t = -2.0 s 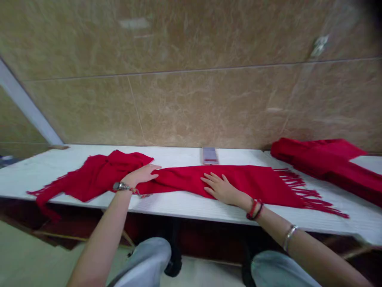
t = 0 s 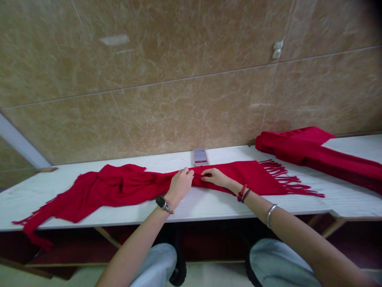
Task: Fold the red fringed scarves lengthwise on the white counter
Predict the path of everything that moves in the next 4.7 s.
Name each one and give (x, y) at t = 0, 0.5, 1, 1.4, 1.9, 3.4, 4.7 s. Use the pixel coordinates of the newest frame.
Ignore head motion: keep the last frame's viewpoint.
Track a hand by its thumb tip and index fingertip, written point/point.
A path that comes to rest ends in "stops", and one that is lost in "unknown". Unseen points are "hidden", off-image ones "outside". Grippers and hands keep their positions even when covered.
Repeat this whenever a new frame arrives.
red fringed scarf: (160, 184) (166, 179) (159, 183) (162, 190) (168, 187) (170, 182) (178, 185)
left hand: (192, 176)/(192, 177) (172, 193)/(172, 190) (121, 189)/(117, 192) (172, 193)/(178, 178) (180, 184)/(183, 184) (175, 196)/(181, 198) (193, 189)/(190, 176)
right hand: (201, 178)/(201, 179) (201, 179)/(202, 180) (201, 179)/(201, 181) (201, 191)/(194, 191) (203, 190)/(197, 191) (205, 182)/(200, 179) (219, 185)/(211, 176)

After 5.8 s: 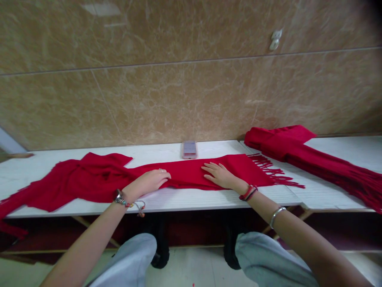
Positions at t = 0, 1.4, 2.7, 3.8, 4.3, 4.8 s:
left hand: (167, 180)/(170, 181) (167, 181)/(176, 181) (199, 183)/(203, 174) (205, 176)/(201, 166) (204, 177)/(197, 164) unknown
right hand: (204, 176)/(201, 169) (217, 182)/(209, 181) (220, 185)/(212, 183) (228, 164)/(226, 161) (224, 160)/(223, 152) (235, 164)/(231, 160)

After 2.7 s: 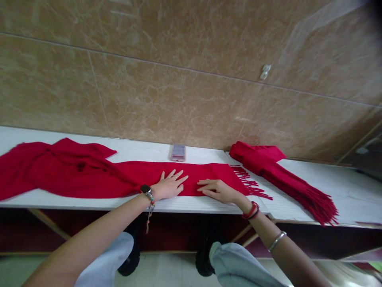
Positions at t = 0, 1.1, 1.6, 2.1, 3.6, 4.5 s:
left hand: (183, 186)/(189, 177) (190, 180)/(187, 170) (189, 180)/(183, 167) unknown
right hand: (203, 190)/(195, 187) (213, 171)/(211, 168) (210, 167)/(209, 159) (219, 172)/(216, 167) (225, 174)/(225, 168) (213, 170)/(214, 162)

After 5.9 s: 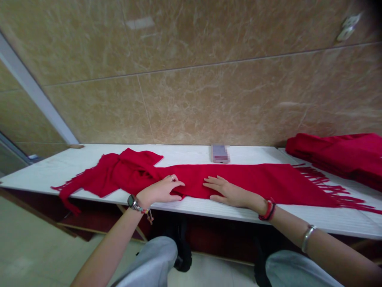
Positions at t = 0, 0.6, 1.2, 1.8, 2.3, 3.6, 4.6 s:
red fringed scarf: (182, 179) (184, 179) (185, 180) (188, 180) stops
left hand: (181, 199)/(186, 186) (167, 190)/(174, 179) (175, 166)/(177, 166) (170, 172)/(172, 171) (169, 166)/(170, 166) (175, 176)/(172, 170) (164, 190)/(173, 188)
right hand: (209, 198)/(202, 185) (211, 195)/(202, 186) (210, 186)/(205, 175) (212, 186)/(207, 177) (213, 185)/(207, 177) (214, 186)/(208, 178) (216, 194)/(203, 190)

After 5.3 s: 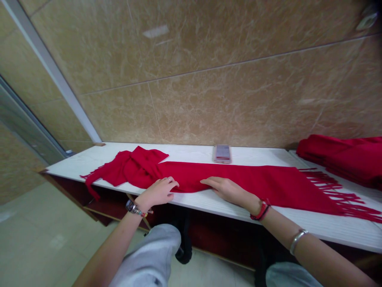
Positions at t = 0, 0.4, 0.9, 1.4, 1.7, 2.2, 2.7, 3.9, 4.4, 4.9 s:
red fringed scarf: (188, 177) (188, 177) (190, 174) (190, 173) (191, 173) (193, 173) (196, 176) (193, 176) stops
left hand: (171, 192)/(178, 187) (180, 187)/(186, 182) (184, 186)/(193, 185) (187, 186)/(193, 184) (186, 186)/(193, 185) (196, 184)/(204, 184) (210, 178)/(208, 168) (209, 174)/(204, 165) (215, 176)/(212, 167) (210, 168)/(210, 164)
right hand: (214, 188)/(200, 183) (212, 184)/(208, 183) (220, 185)/(216, 186) (226, 186)/(224, 186) (240, 190)/(241, 194) (243, 196)/(233, 193) (242, 198)/(230, 191) (292, 173)/(288, 168) (240, 193)/(235, 180) (229, 195)/(220, 191)

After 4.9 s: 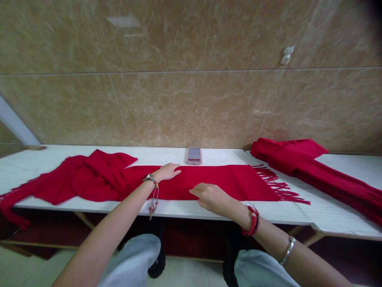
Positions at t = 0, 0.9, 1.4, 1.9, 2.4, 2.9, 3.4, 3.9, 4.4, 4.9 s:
red fringed scarf: (164, 184) (167, 179) (199, 168) (198, 175) (196, 175) (194, 176) (190, 176) (192, 178) (189, 178) (184, 180)
left hand: (181, 172)/(181, 167) (189, 159)/(187, 161) (226, 139)/(225, 140) (245, 162)/(245, 163) (252, 162)/(251, 156) (228, 191)/(237, 183) (226, 184)/(241, 179) (224, 197)/(242, 196) (243, 177)/(239, 169) (241, 178)/(228, 167)
right hand: (197, 199)/(189, 195) (196, 190)/(192, 189) (251, 175)/(239, 167) (280, 191)/(268, 187) (280, 190)/(264, 183) (274, 190)/(260, 183) (270, 187)/(259, 182) (276, 195)/(260, 191) (261, 172)/(255, 164) (245, 172)/(242, 168)

